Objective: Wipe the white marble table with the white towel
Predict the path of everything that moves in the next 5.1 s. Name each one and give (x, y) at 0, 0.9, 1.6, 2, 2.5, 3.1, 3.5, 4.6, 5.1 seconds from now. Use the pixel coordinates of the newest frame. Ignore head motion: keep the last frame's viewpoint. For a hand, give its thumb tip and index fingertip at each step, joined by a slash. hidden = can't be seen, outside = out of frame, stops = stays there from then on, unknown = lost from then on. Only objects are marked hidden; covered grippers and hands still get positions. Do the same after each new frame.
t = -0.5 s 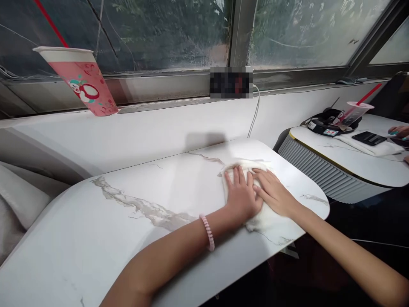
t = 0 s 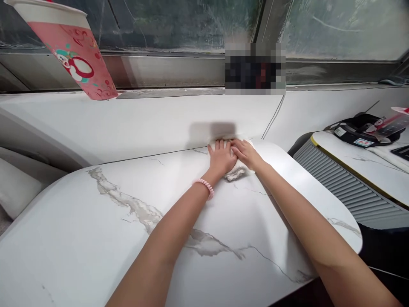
white towel: (233, 160) (297, 224) (272, 159) (266, 152) (281, 167) (303, 208) (271, 211) (233, 159) (230, 163)
left hand: (235, 149)/(231, 144) (306, 222)/(289, 192) (278, 155)/(272, 147) (270, 146)/(266, 141) (286, 163)/(278, 151) (312, 208)/(298, 183) (278, 207)/(269, 183) (235, 149)/(232, 142) (235, 158)/(231, 148)
right hand: (232, 147)/(228, 147) (304, 219)/(289, 200) (276, 151)/(270, 151) (268, 144)/(263, 142) (285, 161)/(277, 156) (306, 206)/(299, 191) (273, 204)/(269, 191) (232, 148)/(230, 145) (232, 156)/(229, 151)

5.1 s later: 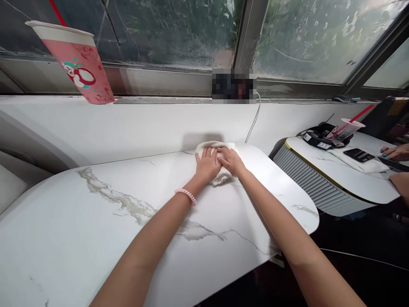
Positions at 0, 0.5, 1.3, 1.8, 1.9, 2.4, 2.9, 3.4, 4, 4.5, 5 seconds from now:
white towel: (216, 163) (226, 194) (207, 213) (188, 172) (186, 169) (178, 167) (175, 226) (147, 273) (133, 193) (137, 171) (137, 174)
left hand: (220, 159)/(217, 150) (229, 189)/(225, 173) (205, 206)/(205, 185) (186, 168)/(187, 156) (183, 164)/(185, 153) (177, 163)/(177, 153) (179, 219)/(178, 195) (145, 262)/(151, 224) (128, 190)/(135, 173) (134, 166)/(139, 155) (132, 171)/(136, 159)
right hand: (217, 157)/(215, 153) (226, 187)/(224, 171) (202, 204)/(205, 184) (184, 165)/(187, 155) (182, 162)/(184, 152) (175, 161)/(175, 153) (172, 220)/(174, 195) (132, 273)/(142, 227) (123, 188)/(130, 173) (130, 163)/(135, 155) (129, 167)/(132, 160)

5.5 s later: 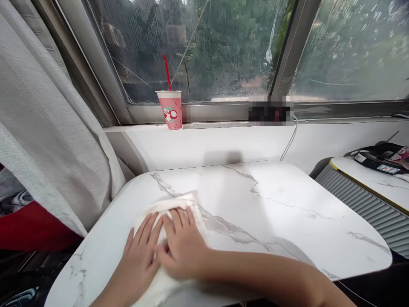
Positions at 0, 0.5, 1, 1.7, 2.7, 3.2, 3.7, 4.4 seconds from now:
white towel: (166, 247) (129, 260) (153, 191) (142, 191) (106, 291) (139, 210) (163, 184) (158, 247)
left hand: (158, 245)/(163, 218) (125, 252)/(131, 222) (152, 191)/(157, 179) (138, 191)/(140, 179) (96, 291)/(99, 258) (135, 212)/(135, 196) (161, 184)/(163, 174) (159, 244)/(156, 220)
right hand: (155, 248)/(162, 216) (117, 253)/(133, 219) (148, 188)/(155, 178) (134, 188)/(138, 178) (79, 301)/(91, 257) (130, 209)/(133, 196) (157, 181)/(160, 174) (152, 245)/(154, 220)

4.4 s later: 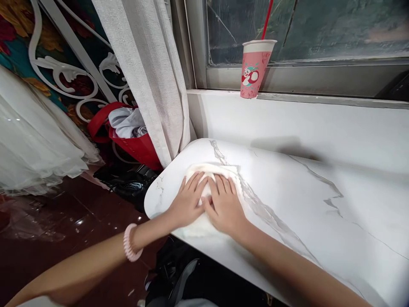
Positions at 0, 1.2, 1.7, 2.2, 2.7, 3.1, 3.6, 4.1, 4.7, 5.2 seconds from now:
white towel: (207, 200) (270, 161) (278, 185) (291, 263) (321, 234) (313, 179) (328, 179) (357, 239) outside (399, 235)
left hand: (208, 198)/(209, 178) (269, 157)/(269, 148) (280, 184)/(278, 168) (294, 266)/(287, 225) (322, 232)/(320, 205) (316, 176)/(315, 163) (334, 176)/(328, 164) (369, 241)/(357, 211) outside outside/(400, 210)
right hand: (205, 196)/(208, 178) (272, 154)/(268, 149) (280, 181)/(278, 170) (289, 265)/(288, 227) (323, 229)/(320, 207) (316, 173)/(314, 164) (334, 173)/(327, 164) (368, 238)/(358, 213) outside outside/(396, 211)

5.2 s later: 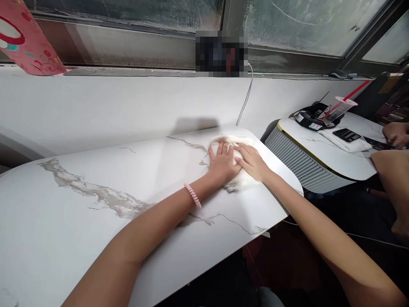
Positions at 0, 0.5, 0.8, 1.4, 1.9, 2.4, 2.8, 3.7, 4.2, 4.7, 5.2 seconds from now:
white towel: (235, 163) (226, 141) (228, 138) (254, 164) (284, 187) (260, 157) (242, 140) (243, 146) (270, 188) (237, 178) (217, 143)
left hand: (238, 160)/(232, 147) (230, 136)/(225, 129) (230, 131)/(226, 126) (257, 162)/(248, 148) (294, 185)/(281, 165) (267, 153)/(259, 143) (246, 136)/(241, 128) (249, 144)/(240, 134) (277, 187)/(264, 166) (241, 178)/(235, 159) (218, 137)/(217, 129)
right hand: (235, 157)/(230, 149) (227, 134)/(223, 130) (228, 130)/(224, 126) (254, 159)/(248, 150) (289, 181)/(280, 170) (258, 145)/(255, 147) (240, 129)/(240, 132) (246, 140)/(240, 136) (273, 183)/(264, 171) (239, 171)/(233, 163) (218, 135)/(214, 132)

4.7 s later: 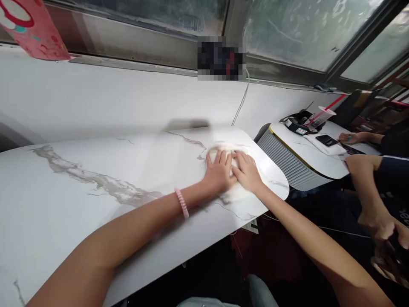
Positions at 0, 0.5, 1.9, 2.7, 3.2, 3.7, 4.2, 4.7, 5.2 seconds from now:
white towel: (231, 173) (213, 141) (186, 189) (171, 143) (165, 165) (124, 239) (114, 158) (91, 154) (42, 248)
left hand: (235, 173)/(230, 156) (215, 135)/(214, 128) (185, 187)/(183, 168) (165, 136)/(169, 130) (159, 162)/(160, 148) (119, 232)/(126, 201) (106, 152)/(113, 143) (80, 150)/(89, 140) (29, 244)/(39, 208)
right hand: (233, 166)/(228, 159) (215, 134)/(211, 131) (184, 181)/(181, 169) (168, 133)/(166, 132) (160, 156)/(157, 149) (109, 236)/(120, 206) (102, 149)/(110, 145) (73, 148)/(85, 142) (7, 250)/(21, 216)

